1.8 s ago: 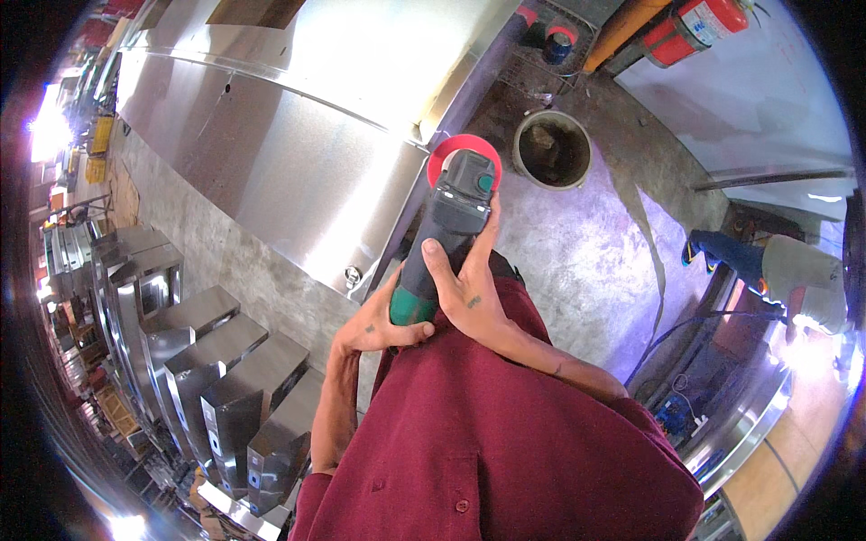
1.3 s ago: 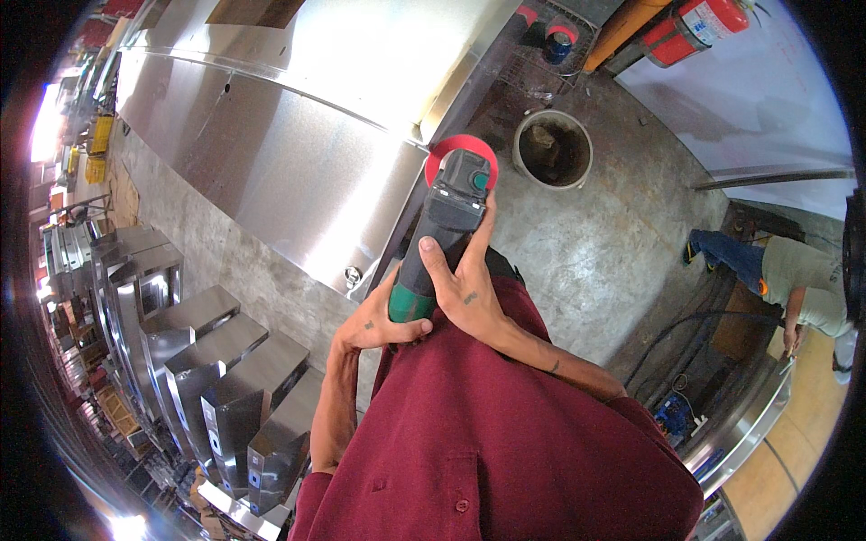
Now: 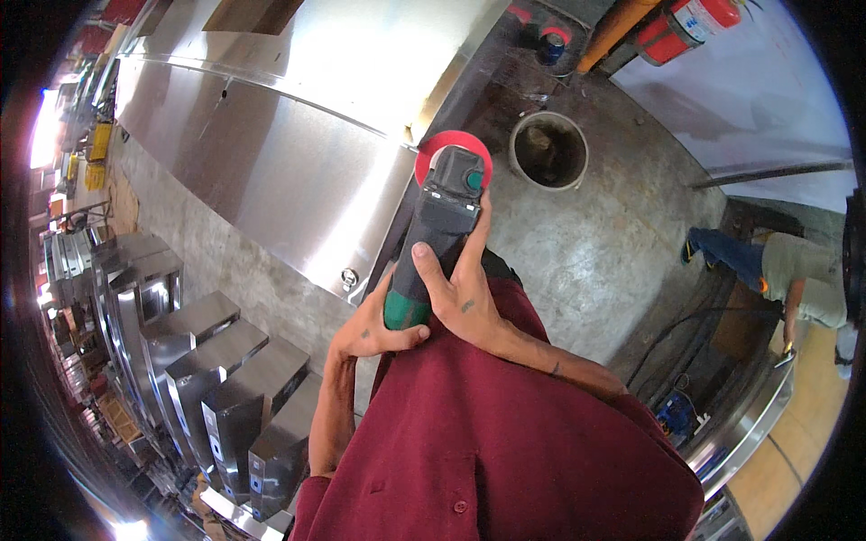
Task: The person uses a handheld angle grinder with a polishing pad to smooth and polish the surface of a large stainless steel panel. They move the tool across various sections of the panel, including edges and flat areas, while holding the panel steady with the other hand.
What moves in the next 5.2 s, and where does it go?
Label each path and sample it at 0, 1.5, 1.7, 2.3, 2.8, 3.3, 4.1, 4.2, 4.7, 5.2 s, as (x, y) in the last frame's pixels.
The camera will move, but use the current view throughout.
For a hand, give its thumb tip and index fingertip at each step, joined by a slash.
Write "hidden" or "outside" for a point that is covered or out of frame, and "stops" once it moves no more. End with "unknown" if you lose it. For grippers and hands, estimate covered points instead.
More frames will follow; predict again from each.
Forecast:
green and black angle grinder with red polishing pad: (437, 227) (544, 225) (534, 227) (444, 289) (476, 267) (523, 297) (522, 319) (519, 320) (514, 321) (511, 322)
left hand: (424, 338)/(409, 259) (418, 120)/(391, 73) (398, 157)/(364, 131) (425, 368)/(422, 318) (346, 312)/(351, 295) (405, 347)/(389, 334) (416, 373)/(409, 364) (414, 372)/(407, 362) (414, 376)/(406, 362) (416, 378)/(406, 363)
right hand: (420, 251)/(482, 191) (545, 201)/(567, 195) (535, 213)/(562, 199) (420, 306)/(448, 274) (460, 280)/(481, 253) (506, 310)/(528, 283) (507, 324)/(542, 316) (505, 324)/(539, 317) (500, 325)/(535, 319) (497, 326)/(531, 318)

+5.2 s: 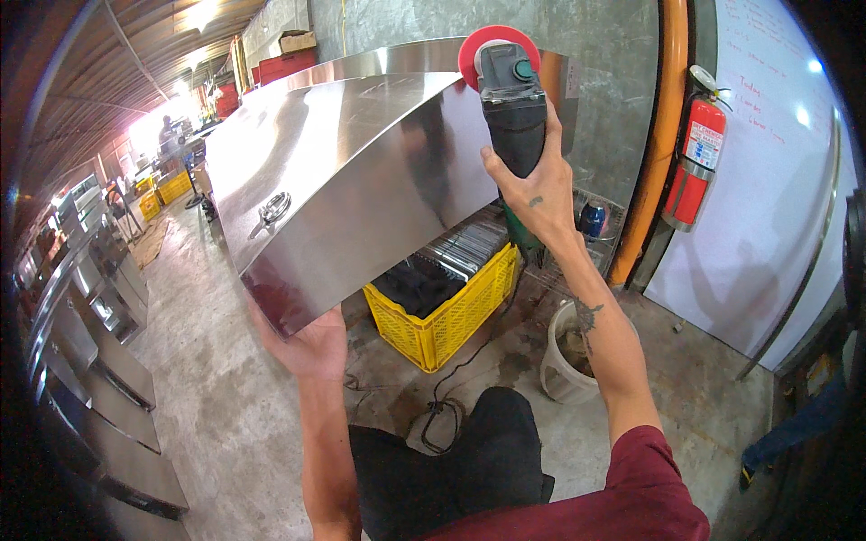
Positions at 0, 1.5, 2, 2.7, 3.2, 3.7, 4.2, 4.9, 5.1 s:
green and black angle grinder with red polishing pad: (516, 131) (481, 159) (459, 173) (424, 192) (401, 213) (378, 238) (344, 269) (285, 323) (271, 335)
left hand: (244, 296)/(258, 256) (234, 305)/(252, 267) (228, 310)/(248, 272) (219, 315)/(244, 276) (217, 318)/(234, 280) (215, 320)/(233, 283) (210, 325)/(230, 287) (198, 335)/(219, 298) (195, 338)/(216, 301)
right hand: (488, 155)/(548, 96) (452, 192)/(516, 116) (430, 211)/(494, 128) (399, 237)/(459, 142) (376, 262)/(432, 163) (359, 286)/(411, 183) (336, 315)/(371, 211) (289, 363)/(295, 273) (278, 374)/(276, 288)

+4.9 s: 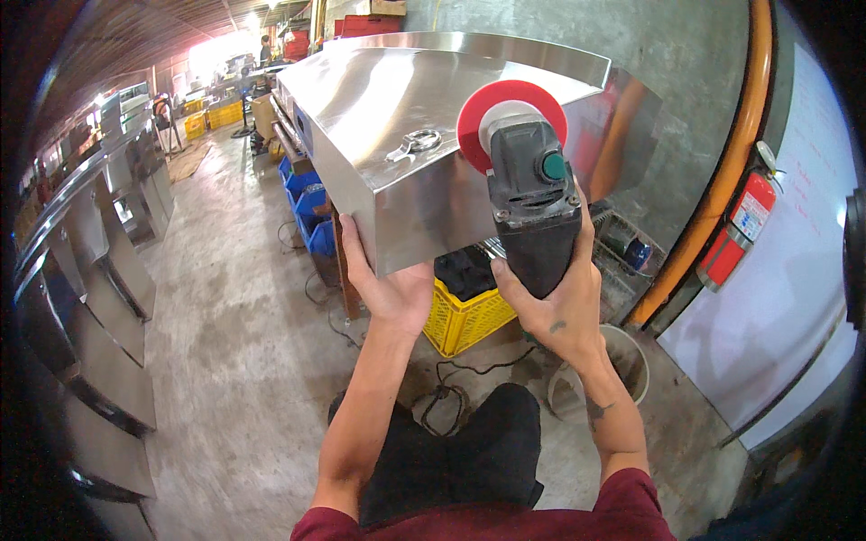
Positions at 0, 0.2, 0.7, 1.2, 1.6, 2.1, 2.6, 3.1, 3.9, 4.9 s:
green and black angle grinder with red polishing pad: (533, 219) (518, 226) (476, 247) (439, 284) (443, 334) (676, 294) (658, 268) (687, 83) hidden hidden
left hand: (343, 218)/(382, 187) (336, 221)/(377, 189) (323, 223)/(367, 188) (349, 229)/(397, 206) (429, 286)/(465, 276) (559, 218)/(566, 184) (536, 207)/(544, 177) (537, 91)/(536, 117) unknown
right hand: (501, 266)/(579, 175) (485, 274)/(565, 179) (456, 297)/(526, 197) (430, 345)/(492, 228) (454, 400)/(511, 277) (662, 328)/(681, 276) (647, 287)/(653, 266) (690, 73)/(674, 90) unknown

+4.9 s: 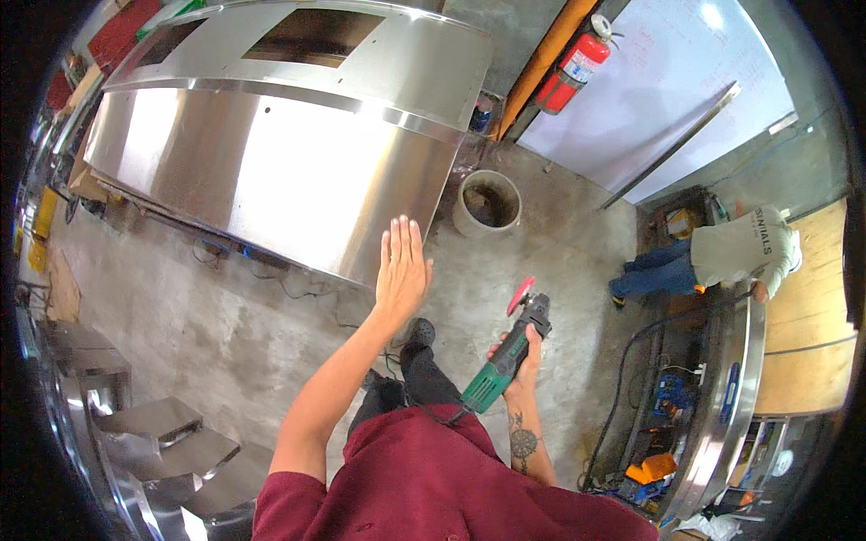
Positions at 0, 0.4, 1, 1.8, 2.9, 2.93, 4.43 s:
green and black angle grinder with red polishing pad: (511, 352) (553, 285) (438, 273) (306, 341) (449, 223) (451, 226) (479, 282)
left hand: (425, 261)/(410, 226) (505, 208)/(504, 179) (475, 330)/(441, 299) (357, 353)/(331, 344) (429, 300)/(421, 249) (428, 301)/(423, 250) (412, 329)/(418, 307)
right hand: (535, 325)/(512, 330) (571, 264)/(551, 273) (466, 244)/(453, 224) (449, 119)/(457, 106) (450, 201)/(442, 212) (454, 204)/(445, 215) (468, 270)/(478, 273)

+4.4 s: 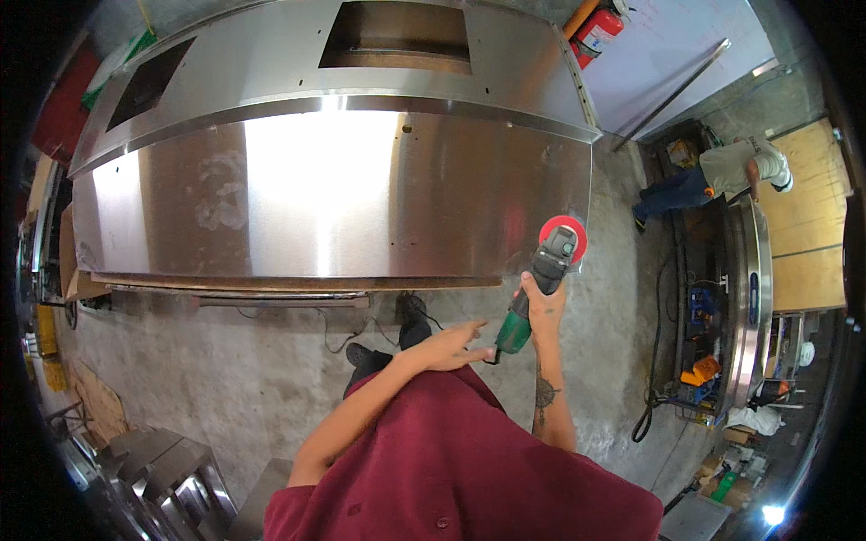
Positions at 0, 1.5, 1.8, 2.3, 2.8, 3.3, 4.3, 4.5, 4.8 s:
green and black angle grinder with red polishing pad: (541, 281) (401, 185) (329, 206) (283, 286) (231, 201) (192, 295) (133, 210) (130, 233) (143, 282)
left hand: (490, 352)/(482, 323) (303, 450)/(306, 448) (313, 458)/(315, 456) (268, 437)/(273, 437) (241, 419)/(246, 421) (195, 394)/(201, 394) (177, 386)/(182, 386) (165, 358)/(169, 357) (154, 353)/(156, 320)
right hand: (528, 273)/(536, 272) (372, 176)/(416, 170) (300, 205)/(340, 189) (262, 283)/(296, 270) (212, 199)/(242, 192) (180, 292)/(202, 287) (123, 211)/(140, 203) (122, 240)/(138, 231) (125, 286)/(141, 279)

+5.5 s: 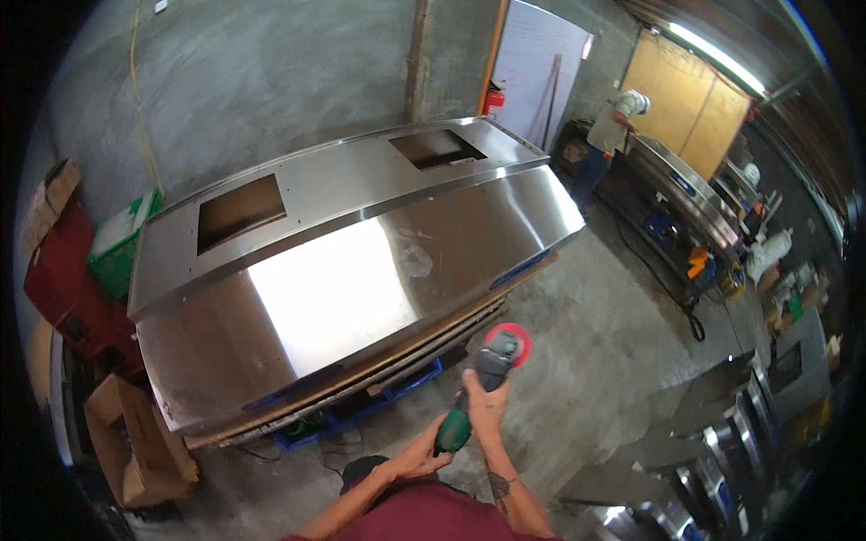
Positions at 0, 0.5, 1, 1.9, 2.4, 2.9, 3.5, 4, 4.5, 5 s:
green and black angle grinder with red polishing pad: (482, 383) (586, 295) (600, 177) (519, 138) (509, 130) (511, 125) (475, 133) (436, 141) (416, 189) (368, 155)
left hand: (456, 455)/(450, 413) (568, 359)/(555, 328) (488, 364)/(488, 359) (486, 388)/(482, 392) (526, 358)/(515, 358) (523, 345)/(512, 344) (512, 364)/(512, 370) (472, 420)/(476, 423) (379, 441)/(385, 441) (356, 519)/(348, 520)
right hand: (470, 370)/(487, 370) (578, 289)/(581, 287) (591, 169)/(594, 174) (510, 137)/(520, 136) (498, 126)/(509, 126) (502, 126)/(515, 120) (466, 132)/(472, 129) (425, 144)/(426, 140) (407, 195)/(414, 190) (349, 155)/(365, 145)

